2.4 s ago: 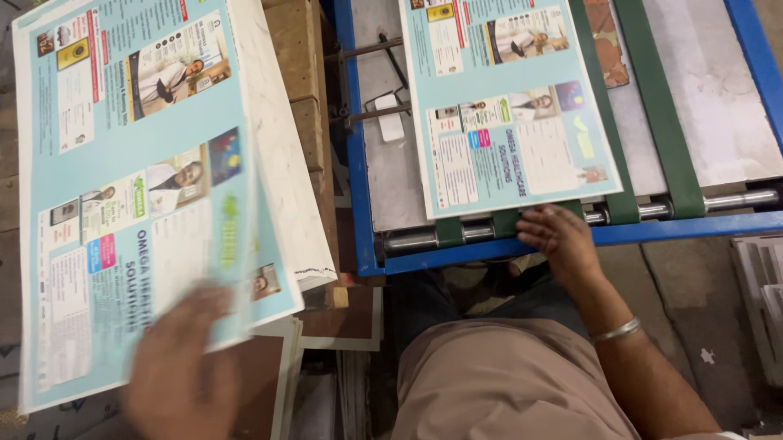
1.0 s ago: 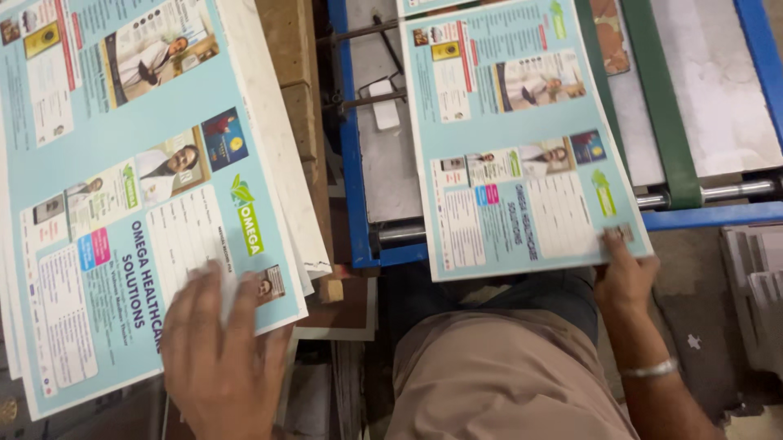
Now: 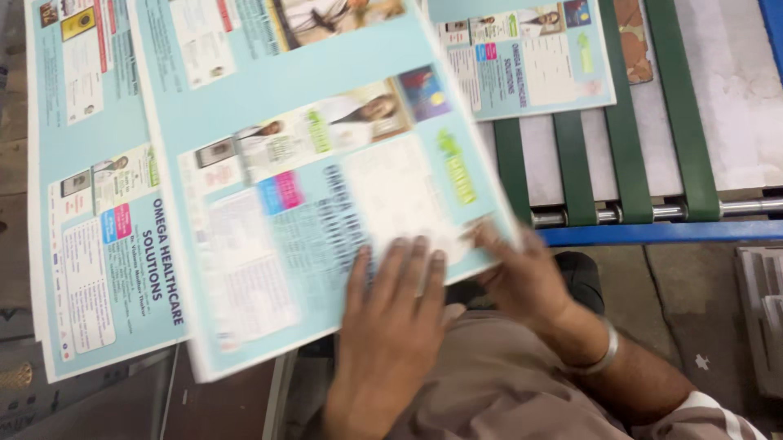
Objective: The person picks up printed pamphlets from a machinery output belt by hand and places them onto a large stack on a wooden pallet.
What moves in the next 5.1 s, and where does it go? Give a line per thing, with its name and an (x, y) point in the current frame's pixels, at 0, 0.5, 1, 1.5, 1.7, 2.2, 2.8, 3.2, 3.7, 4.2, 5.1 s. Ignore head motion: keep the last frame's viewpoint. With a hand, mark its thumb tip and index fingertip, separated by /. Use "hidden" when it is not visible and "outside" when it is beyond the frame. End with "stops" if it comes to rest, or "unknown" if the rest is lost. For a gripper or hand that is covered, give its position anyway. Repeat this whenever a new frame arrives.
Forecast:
light blue printed pamphlet sheet: (306, 110) (538, 131) (528, 97) (537, 24) (537, 24) hidden hidden hidden hidden hidden hidden
light blue printed pamphlet sheet: (98, 147) (158, 128) (160, 143) (209, 123) (353, 89) (553, 113) (537, 97) outside outside outside hidden
light blue printed pamphlet sheet: hidden hidden hidden hidden (118, 138) (166, 119) (174, 127) (135, 139) (468, 59) (547, 149) (532, 27)
light blue printed pamphlet sheet: hidden hidden hidden hidden hidden hidden hidden (265, 151) (196, 132) (194, 137) (285, 141)
left hand: (435, 310)/(417, 262) (278, 279)/(273, 258) (229, 304)/(217, 256) (272, 288)/(262, 250) (456, 304)/(446, 256) (284, 277)/(283, 249) (296, 283)/(266, 243) (215, 283)/(207, 241) (368, 291)/(330, 244) (299, 284)/(281, 245) (406, 277)/(394, 232)
right hand: (493, 234)/(479, 221) (644, 235)/(652, 221) (622, 184)/(621, 183) (510, 227)/(486, 208) (482, 254)/(466, 224) (631, 220)/(645, 206) (610, 198)/(619, 190) (524, 209)/(505, 196) (585, 173)/(592, 166) (634, 259)/(638, 248) (504, 255)/(473, 220)

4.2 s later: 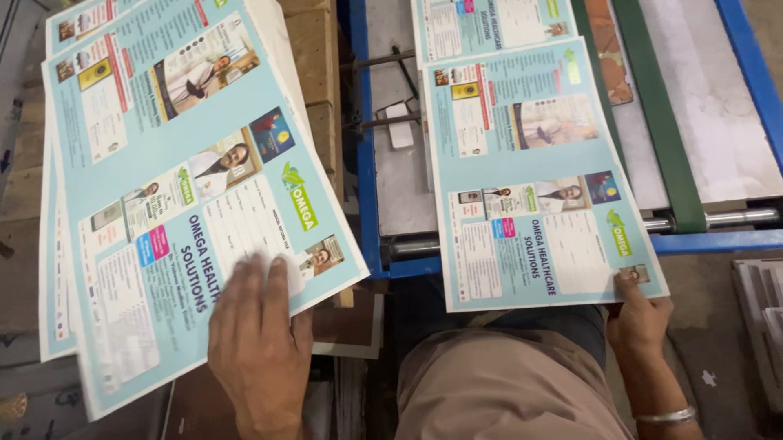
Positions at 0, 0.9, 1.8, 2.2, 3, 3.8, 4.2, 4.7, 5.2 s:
light blue printed pamphlet sheet: (532, 171) (505, 64) (505, 64) hidden hidden hidden hidden hidden hidden
light blue printed pamphlet sheet: (196, 171) (279, 172) (522, 172) (513, 128) (502, 28) (502, 28) hidden hidden hidden
light blue printed pamphlet sheet: hidden (84, 174) (154, 148) (171, 153) (300, 105) (520, 151) (505, 97) (506, 42) (506, 42)
light blue printed pamphlet sheet: hidden hidden hidden hidden (100, 174) (167, 147) (178, 154) (318, 129) (520, 130)
light blue printed pamphlet sheet: hidden hidden hidden hidden hidden hidden hidden (111, 172) (165, 149)
left hand: (295, 307)/(277, 269) (397, 297)/(384, 254) (275, 261)/(258, 243) (303, 298)/(292, 266) (444, 310)/(412, 253) (271, 301)/(261, 266) (277, 322)/(265, 281) (434, 308)/(423, 254) (292, 291)/(285, 255)
right hand: (622, 275)/(625, 264) (492, 274)/(462, 240) (617, 278)/(625, 265) (593, 205)/(600, 199) (492, 274)/(457, 245) (606, 260)/(610, 248) (566, 195)/(560, 191) (468, 272)/(453, 233) (610, 221)/(621, 206)

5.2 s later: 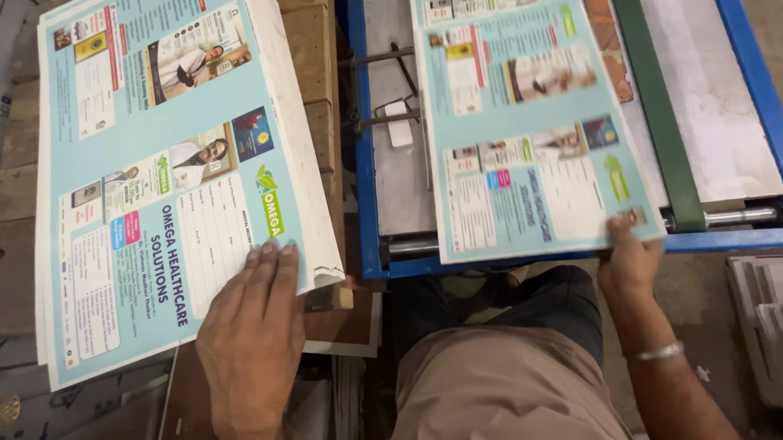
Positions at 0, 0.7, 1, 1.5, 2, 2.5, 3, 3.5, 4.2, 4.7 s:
light blue printed pamphlet sheet: (526, 128) (526, 99) (536, 39) (536, 39) (536, 39) hidden hidden hidden hidden hidden
light blue printed pamphlet sheet: (165, 147) (176, 145) (166, 158) (346, 110) (537, 152) (512, 111) (511, 46) (511, 46) (511, 46) hidden
light blue printed pamphlet sheet: hidden hidden hidden (125, 161) (167, 146) (176, 154) (243, 152) (505, 103) (523, 120) (507, 56)
light blue printed pamphlet sheet: hidden hidden hidden hidden hidden hidden (74, 185) (174, 151) (174, 153) (145, 164)
left hand: (294, 291)/(287, 254) (292, 315)/(280, 270) (221, 311)/(218, 271) (458, 296)/(448, 246) (284, 297)/(279, 256) (288, 308)/(285, 259) (352, 289)/(342, 239) (300, 284)/(278, 243) (288, 299)/(279, 263) (191, 288)/(185, 249)
right hand: (612, 220)/(622, 206) (568, 203)/(559, 203) (561, 235)/(555, 222) (487, 255)/(475, 233) (605, 256)/(617, 238) (576, 191)/(586, 186) (479, 258)/(451, 233) (597, 194)/(604, 188) (603, 200)/(617, 197) (526, 210)/(509, 202)

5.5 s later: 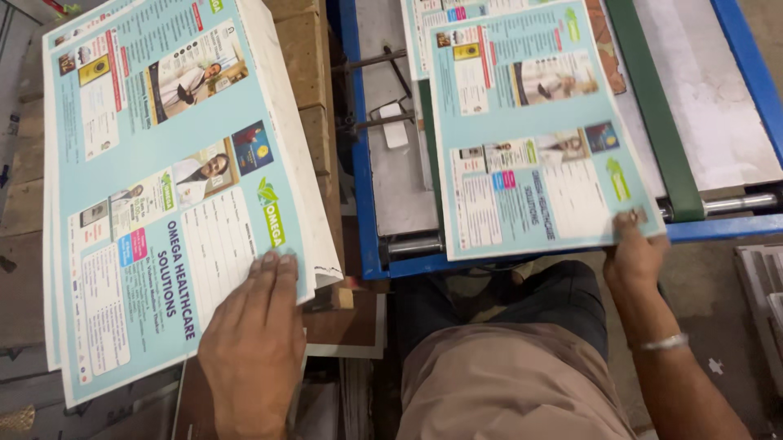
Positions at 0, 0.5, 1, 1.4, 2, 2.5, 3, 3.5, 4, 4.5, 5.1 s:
light blue printed pamphlet sheet: (532, 128) (511, 117) (503, 45) (503, 45) (503, 45) hidden hidden hidden hidden hidden hidden
light blue printed pamphlet sheet: (171, 165) (181, 160) (168, 177) (349, 147) (522, 153) (504, 96) (510, 10) (510, 10) (510, 10) hidden hidden
light blue printed pamphlet sheet: hidden hidden (291, 235) (291, 235) (178, 168) (183, 167) (274, 145) (522, 110) (516, 130) (521, 54) (521, 54)
light blue printed pamphlet sheet: hidden hidden hidden hidden hidden hidden (99, 184) (181, 161) (187, 164) (175, 167) (413, 108)
left hand: (289, 300)/(284, 261) (301, 313)/(290, 271) (223, 309)/(215, 266) (429, 326)/(394, 270) (299, 301)/(292, 268) (309, 317)/(298, 274) (384, 285)/(374, 242) (295, 279)/(286, 245) (302, 292)/(298, 255) (256, 305)/(249, 263) (373, 308)/(337, 264)
right hand: (618, 217)/(632, 205) (598, 196)/(612, 193) (526, 197)/(511, 192) (499, 206)/(496, 201) (610, 246)/(615, 237) (575, 167)/(575, 168) (480, 251)/(449, 224) (598, 191)/(612, 178) (596, 206)/(611, 197) (560, 185)/(548, 187) (540, 197)/(538, 193)

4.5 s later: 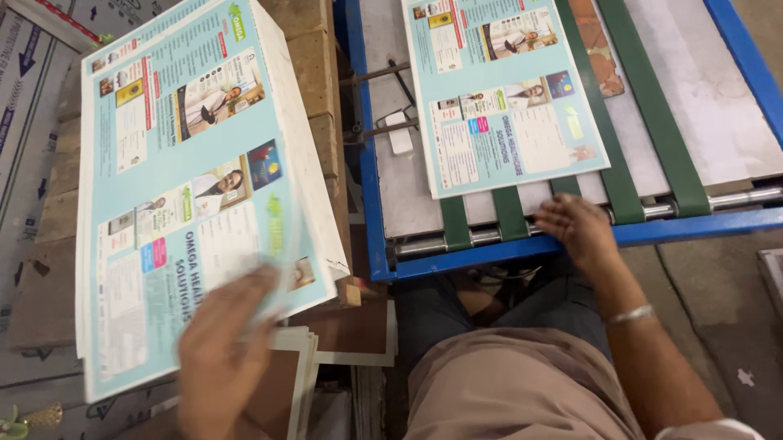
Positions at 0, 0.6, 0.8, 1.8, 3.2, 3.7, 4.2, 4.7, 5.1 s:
light blue printed pamphlet sheet: (190, 183) (416, 122) (515, 123) (502, 80) (502, 80) hidden hidden hidden hidden
light blue printed pamphlet sheet: hidden (187, 175) (188, 174) (180, 196) (509, 124) (493, 54) (493, 54) (493, 54) hidden
light blue printed pamphlet sheet: hidden hidden hidden (279, 251) (196, 200) (159, 201) (417, 122) (527, 170) (509, 117)
light blue printed pamphlet sheet: hidden hidden hidden hidden hidden (258, 229) (176, 196) (193, 195) (186, 196)
left hand: (263, 313)/(257, 272) (376, 316)/(341, 273) (301, 306)/(289, 269) (224, 334)/(226, 290) (319, 323)/(297, 286) (212, 333)/(202, 288) (322, 330)/(289, 288) (305, 329)/(288, 286) (285, 325)/(265, 286)
right hand: (565, 194)/(553, 196) (543, 206)/(542, 202) (606, 202)/(610, 195) (547, 201)/(536, 197) (606, 191)/(620, 183) (508, 216)/(490, 207) (548, 184)/(548, 175) (629, 254)/(635, 239) (592, 181)/(599, 176)

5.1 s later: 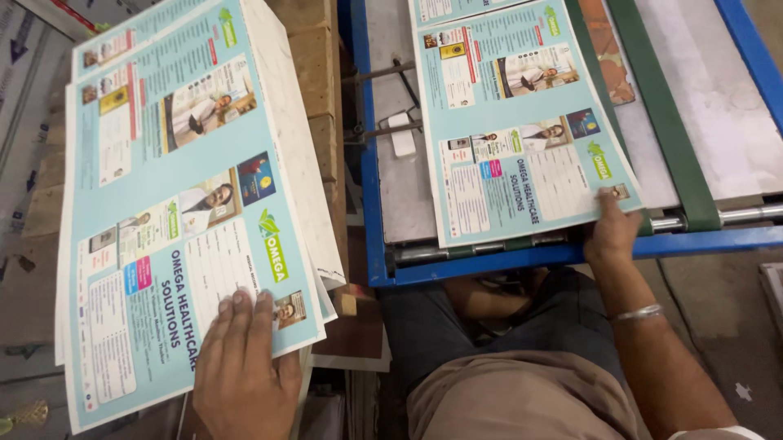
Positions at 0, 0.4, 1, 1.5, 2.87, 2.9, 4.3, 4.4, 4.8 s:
light blue printed pamphlet sheet: (520, 122) (510, 75) (510, 75) (510, 75) hidden hidden hidden hidden hidden
light blue printed pamphlet sheet: (184, 202) (159, 198) (496, 115) (526, 168) (501, 1) (501, 1) hidden hidden hidden
light blue printed pamphlet sheet: hidden (255, 250) (170, 195) (194, 195) (544, 137) (541, 147) (505, 27) stops
light blue printed pamphlet sheet: hidden hidden hidden hidden (173, 154) (171, 162) (307, 149) (355, 138) (540, 158)
light blue printed pamphlet sheet: hidden hidden hidden hidden hidden hidden (167, 143) (167, 143) (177, 157)
left hand: (285, 337)/(265, 296) (224, 337)/(220, 301) (264, 346)/(260, 297) (287, 320)/(280, 283) (276, 285)/(249, 258) (279, 285)/(252, 258) (417, 317)/(387, 266) (359, 307)/(310, 249) (271, 270)/(258, 250)
right hand: (604, 192)/(611, 187) (512, 237)/(492, 226) (599, 199)/(608, 195) (627, 260)/(630, 253) (633, 224)/(639, 216) (641, 230)/(646, 221) (450, 245)/(443, 219) (506, 215)/(501, 200) (632, 243)/(639, 232)

